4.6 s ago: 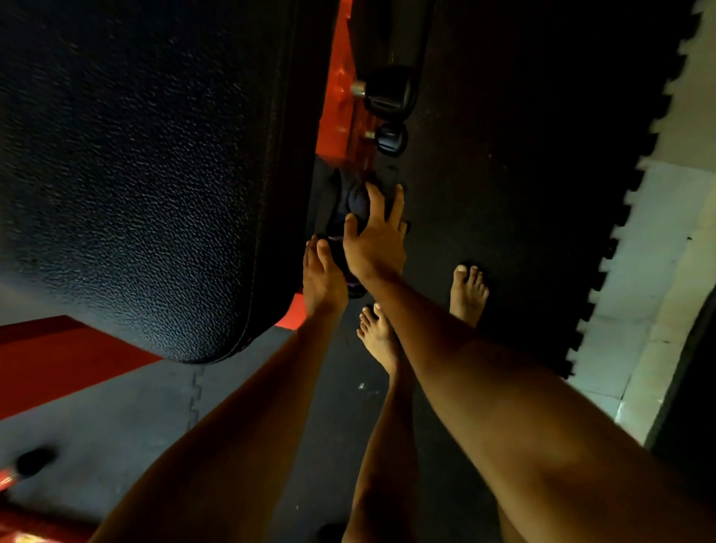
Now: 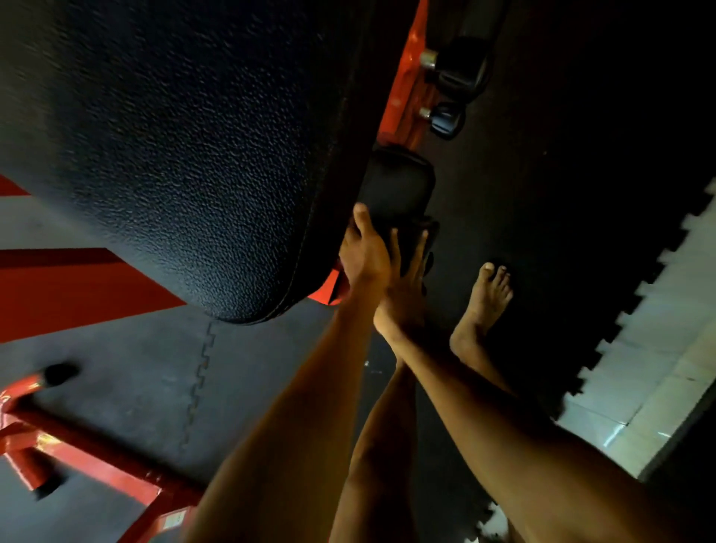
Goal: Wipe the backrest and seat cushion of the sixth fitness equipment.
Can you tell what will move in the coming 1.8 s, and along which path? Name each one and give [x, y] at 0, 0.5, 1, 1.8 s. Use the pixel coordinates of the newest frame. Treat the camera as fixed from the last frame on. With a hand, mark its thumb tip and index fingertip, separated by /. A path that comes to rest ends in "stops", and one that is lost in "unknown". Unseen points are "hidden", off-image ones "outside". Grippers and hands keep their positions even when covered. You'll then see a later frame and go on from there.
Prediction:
dark grey and purple cloth: [409, 249] [407, 213] [404, 173] [552, 117]

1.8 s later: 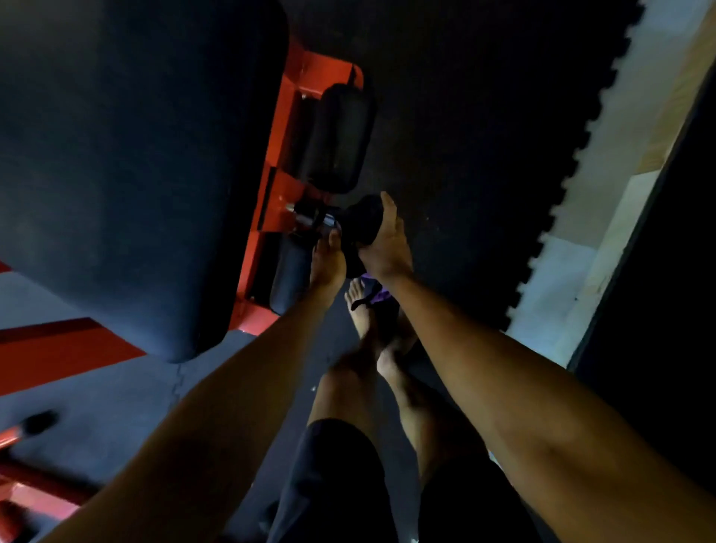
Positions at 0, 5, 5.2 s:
dark grey and purple cloth: [367, 230] hidden [358, 109]

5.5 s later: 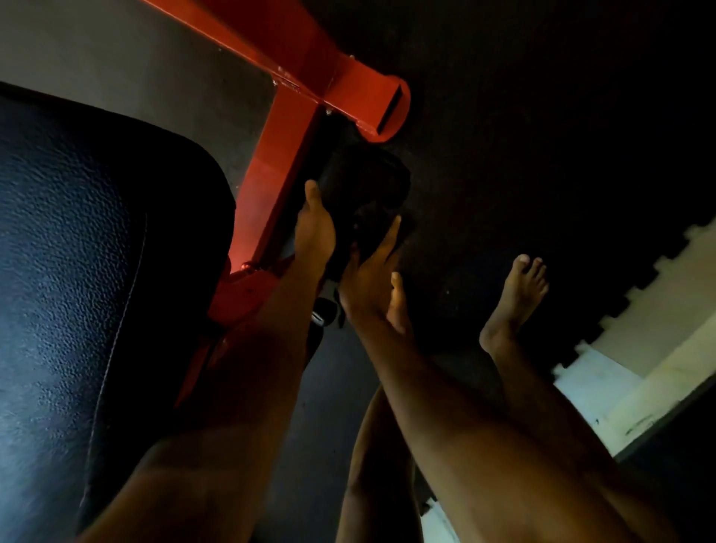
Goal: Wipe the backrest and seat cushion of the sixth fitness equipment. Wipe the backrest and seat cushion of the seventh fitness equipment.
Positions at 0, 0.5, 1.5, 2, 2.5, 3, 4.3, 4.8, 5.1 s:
dark grey and purple cloth: [373, 233] [389, 197] hidden hidden [386, 195] [399, 206] hidden hidden hidden
left hand: [308, 179]/[321, 200] [320, 197]/[340, 207] unknown
right hand: [347, 257]/[390, 230] [366, 206]/[411, 182] unknown

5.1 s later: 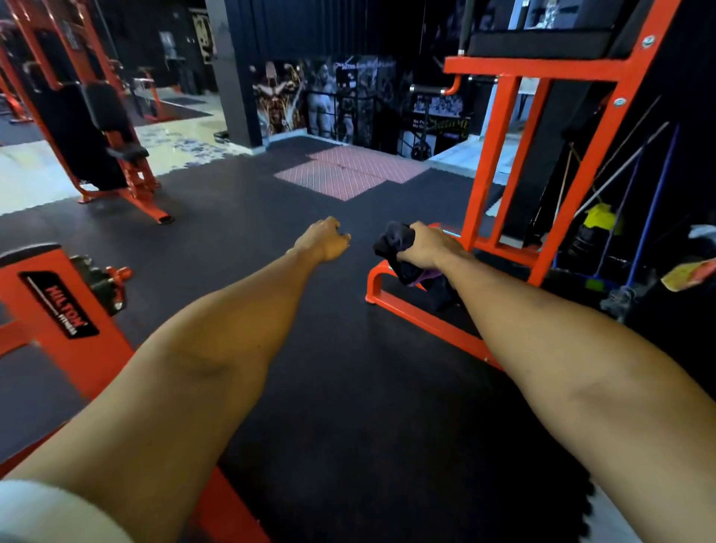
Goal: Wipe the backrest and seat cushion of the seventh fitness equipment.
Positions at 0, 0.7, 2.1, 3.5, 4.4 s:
dark grey and purple cloth: [405, 255] [371, 162] [346, 108] [439, 76] [501, 84]
left hand: [345, 236]/[334, 226] [323, 152]/[311, 145] [317, 104]/[313, 101] [426, 76]/[430, 75] [503, 78]/[513, 77]
right hand: [395, 260]/[406, 242] [365, 161]/[371, 148] [341, 107]/[345, 101] [434, 78]/[448, 69] [496, 86]/[512, 73]

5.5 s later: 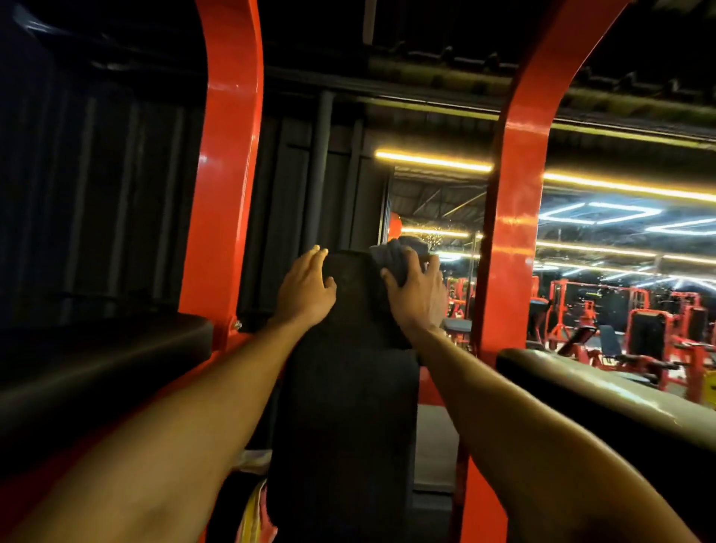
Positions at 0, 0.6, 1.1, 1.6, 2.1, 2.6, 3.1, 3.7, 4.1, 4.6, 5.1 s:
dark grey and purple cloth: [401, 260] [391, 253] [401, 265] [403, 272] [390, 281] [388, 290] [412, 267] [413, 288] [375, 310] [355, 297] [364, 266]
left hand: [331, 276]/[323, 249] [343, 278]/[327, 249] [341, 278]/[327, 248] [342, 278]/[327, 249] [341, 278]/[327, 248] [341, 279]/[327, 248] [344, 286]/[332, 255] [343, 287]/[329, 257] [321, 311]/[307, 284] [317, 319]/[302, 290] [315, 321]/[302, 294]
right hand: [380, 275]/[398, 253] [362, 251]/[379, 242] [383, 247]/[406, 243] [396, 250]/[417, 251] [378, 301]/[388, 270] [360, 311]/[373, 281] [401, 250]/[419, 260] [386, 288]/[412, 274] [363, 340]/[363, 310] [336, 318]/[340, 290] [342, 281]/[347, 253]

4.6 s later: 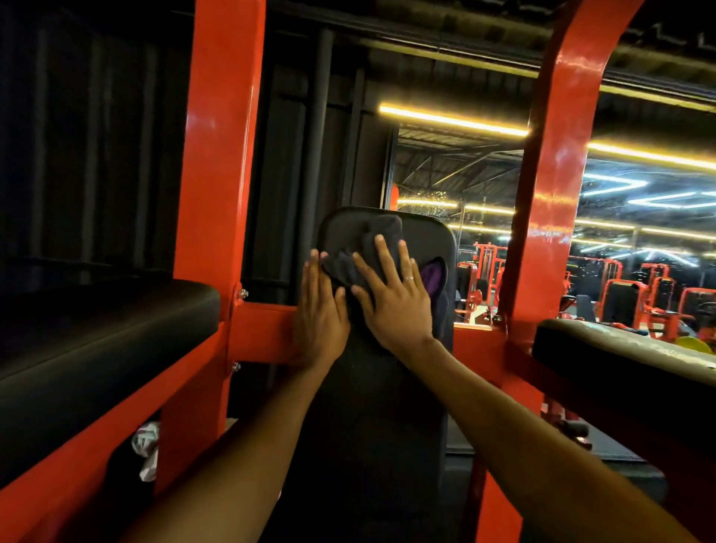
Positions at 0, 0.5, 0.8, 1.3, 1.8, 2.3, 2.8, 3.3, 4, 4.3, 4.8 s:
dark grey and purple cloth: [383, 266] [391, 231] [385, 299] [355, 289] [340, 265] [364, 294] [387, 325] [412, 343] [444, 379] [447, 305] [442, 353]
left hand: [337, 293]/[318, 259] [336, 294]/[319, 263] [328, 312]/[309, 279] [326, 329]/[313, 307] [327, 331]/[314, 311] [325, 329]/[309, 307] [327, 333]/[307, 306] [339, 339]/[331, 301] [380, 341]/[372, 300] [380, 341]/[373, 300] [375, 343]/[365, 304]
right hand: [361, 291]/[364, 259] [366, 248]/[371, 216] [371, 323]/[367, 290] [335, 316]/[338, 281] [321, 293]/[322, 262] [347, 316]/[347, 283] [364, 341]/[371, 308] [389, 365]/[401, 334] [428, 382]/[461, 358] [432, 303]/[463, 292] [425, 358]/[455, 339]

